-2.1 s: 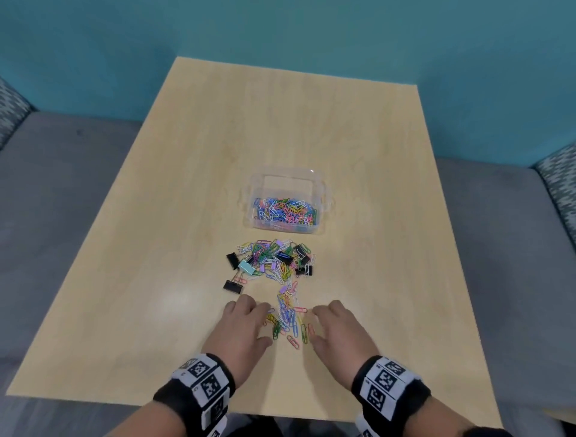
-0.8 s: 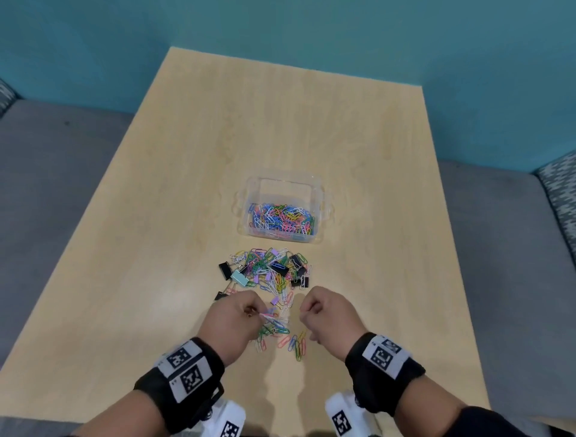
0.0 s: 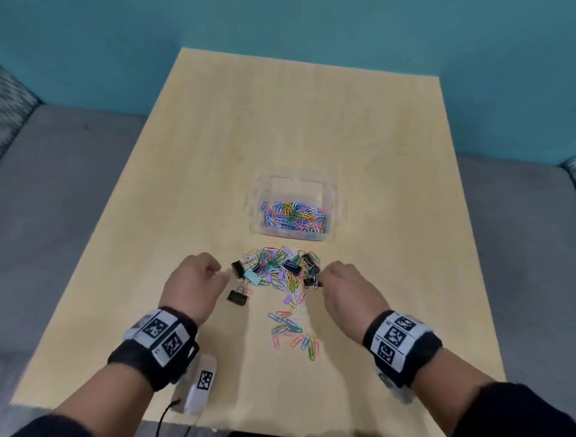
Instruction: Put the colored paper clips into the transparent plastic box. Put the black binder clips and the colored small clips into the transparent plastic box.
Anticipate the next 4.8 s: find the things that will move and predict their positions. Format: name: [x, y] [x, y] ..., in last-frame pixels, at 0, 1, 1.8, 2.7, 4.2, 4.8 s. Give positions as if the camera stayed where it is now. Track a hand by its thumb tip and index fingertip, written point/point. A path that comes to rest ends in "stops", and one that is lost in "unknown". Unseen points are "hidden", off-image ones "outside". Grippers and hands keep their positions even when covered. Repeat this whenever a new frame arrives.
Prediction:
large black binder clip: [238, 297] [223, 307] hidden [205, 306] stops
black binder clip: [239, 268] [239, 268] [240, 270] [208, 277] stops
small black binder clip: [319, 283] [332, 290] hidden hidden [344, 284] [344, 284]
bunch of colored paper clips: [293, 332] [293, 332] [293, 332] [293, 332] [281, 330] hidden
left hand: [228, 271]/[221, 272] [224, 310]/[215, 312] [235, 277]/[234, 269] [247, 329]/[245, 307] [227, 351]/[238, 323] [262, 327]/[273, 294]
right hand: [331, 293]/[322, 287] [336, 304]/[335, 280] [336, 282]/[331, 273] [342, 306]/[327, 276] [305, 348]/[290, 315] [295, 329]/[286, 296]

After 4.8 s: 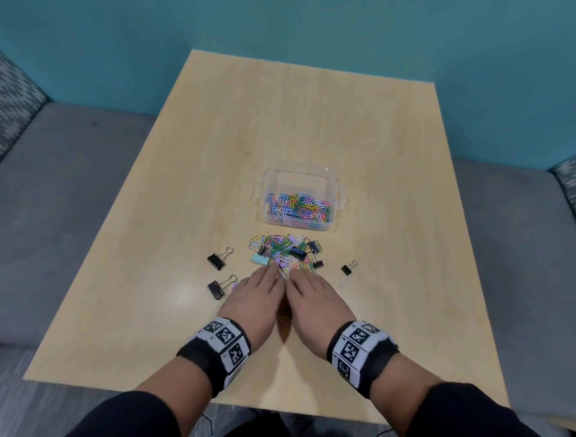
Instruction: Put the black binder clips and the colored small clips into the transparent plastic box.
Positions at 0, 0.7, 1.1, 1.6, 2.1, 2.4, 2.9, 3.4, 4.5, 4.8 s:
small purple binder clip: hidden hidden hidden hidden [260, 290] [245, 279] stops
small purple binder clip: hidden hidden hidden hidden hidden hidden [272, 281] [268, 294] [265, 280] [265, 280]
left hand: [269, 309]/[279, 279] [264, 297]/[276, 274] [268, 298]/[284, 275] [246, 320]/[269, 296] [231, 313]/[242, 300] [264, 323]/[275, 305] [251, 308]/[259, 297] [250, 323]/[258, 304] [218, 343]/[231, 310] [229, 335]/[238, 306]
right hand: [300, 311]/[291, 280] [291, 307]/[278, 277] [298, 323]/[284, 291] [301, 318]/[288, 285] [294, 320]/[277, 286] [312, 329]/[298, 302] [300, 320]/[289, 288] [293, 327]/[279, 290] [282, 326]/[257, 287] [287, 339]/[272, 305]

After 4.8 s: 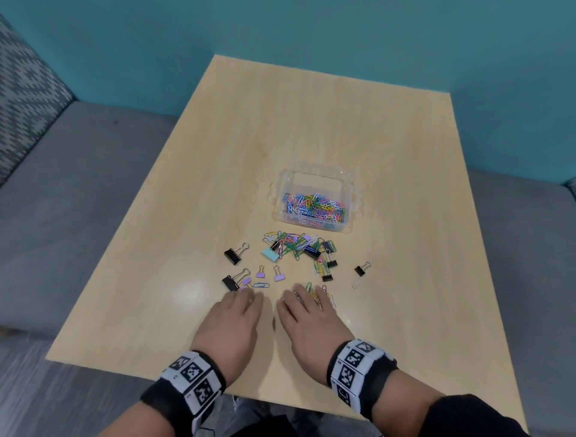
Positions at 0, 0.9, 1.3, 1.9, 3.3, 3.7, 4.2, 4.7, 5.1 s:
small black binder clip: [327, 278] [332, 288] [335, 292] [354, 291] stops
bunch of colored paper clips: hidden [303, 314] [322, 319] [317, 317] [313, 312] stops
left hand: [244, 327]/[253, 300] [277, 320]/[285, 302] [305, 302]/[321, 272] [298, 322]/[306, 307] [292, 312]/[293, 314] [301, 243]/[306, 246] [291, 233]/[292, 225] [308, 314]/[312, 281] [290, 316]/[297, 312]
right hand: [300, 335]/[286, 301] [320, 317]/[309, 287] [349, 337]/[336, 304] [336, 340]/[324, 310] [334, 316]/[327, 316] [343, 255]/[339, 254] [352, 253]/[349, 250] [322, 322]/[321, 292] [334, 315]/[325, 310]

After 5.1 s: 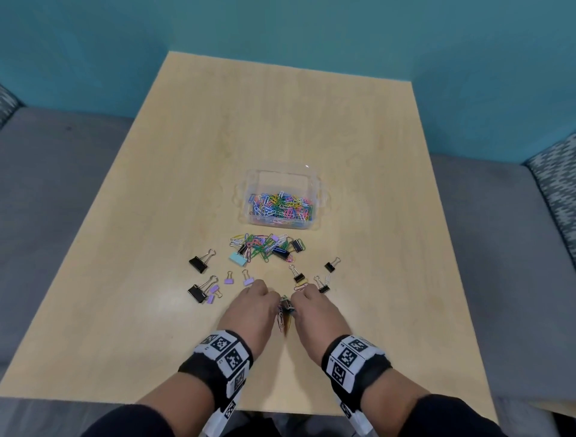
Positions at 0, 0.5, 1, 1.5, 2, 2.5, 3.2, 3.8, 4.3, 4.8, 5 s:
left hand: [262, 320]/[269, 315] [267, 302]/[270, 301] [253, 307]/[261, 304] [262, 213]/[271, 213] [257, 296]/[271, 286] [260, 332]/[271, 314] [254, 323]/[266, 305] [273, 322]/[279, 300] [254, 323]/[262, 319] [267, 303]/[266, 307] [277, 278]/[271, 280]
right hand: [305, 314]/[297, 310] [302, 311]/[301, 314] [309, 300]/[310, 302] [309, 217]/[307, 222] [314, 307]/[307, 303] [306, 329]/[292, 307] [308, 340]/[295, 323] [292, 325]/[286, 302] [301, 322]/[294, 316] [296, 309]/[300, 311] [298, 275]/[302, 275]

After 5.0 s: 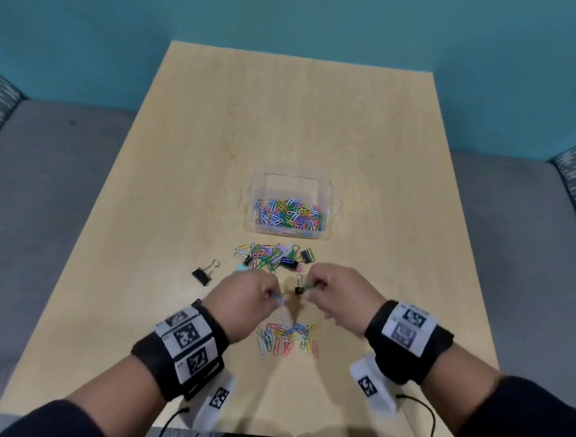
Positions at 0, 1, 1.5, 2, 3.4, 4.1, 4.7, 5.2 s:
left hand: [284, 298]/[277, 300] [272, 344]/[272, 315] [279, 335]/[279, 322] [273, 331]/[268, 335] [282, 335]/[284, 300] [283, 335]/[285, 323] [273, 328]/[273, 332] [272, 315]/[268, 323]
right hand: [306, 294]/[311, 295] [318, 360]/[298, 328] [300, 338]/[294, 324] [314, 336]/[306, 335] [316, 333]/[290, 300] [300, 335]/[297, 324] [320, 341]/[303, 333] [310, 321]/[313, 327]

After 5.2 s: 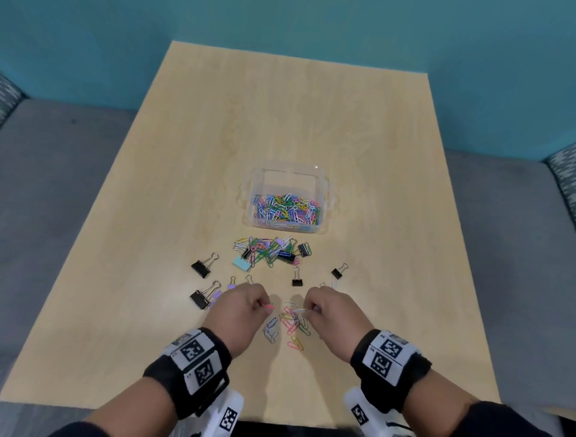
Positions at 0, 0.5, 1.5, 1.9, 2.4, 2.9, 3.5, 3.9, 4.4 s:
light blue binder clip: [241, 263] [242, 264] [244, 266] [241, 274] [208, 293] stops
glossy black binder clip: [286, 257] [286, 257] [286, 257] [286, 257] [276, 255] [288, 280] [278, 301] hidden hidden
left hand: [270, 306]/[266, 312] [285, 194]/[283, 193] [249, 282]/[235, 269] [241, 278]/[232, 270] [215, 294]/[207, 281] [203, 307]/[199, 289] [277, 302]/[276, 302] [237, 304]/[236, 299] [262, 306]/[268, 277]
right hand: [307, 311]/[309, 317] [308, 201]/[305, 201] [320, 310]/[309, 289] [301, 280]/[300, 270] [292, 260]/[281, 246] [294, 290]/[292, 277] [290, 307]/[286, 302] [285, 311]/[281, 275] [289, 320]/[284, 286]

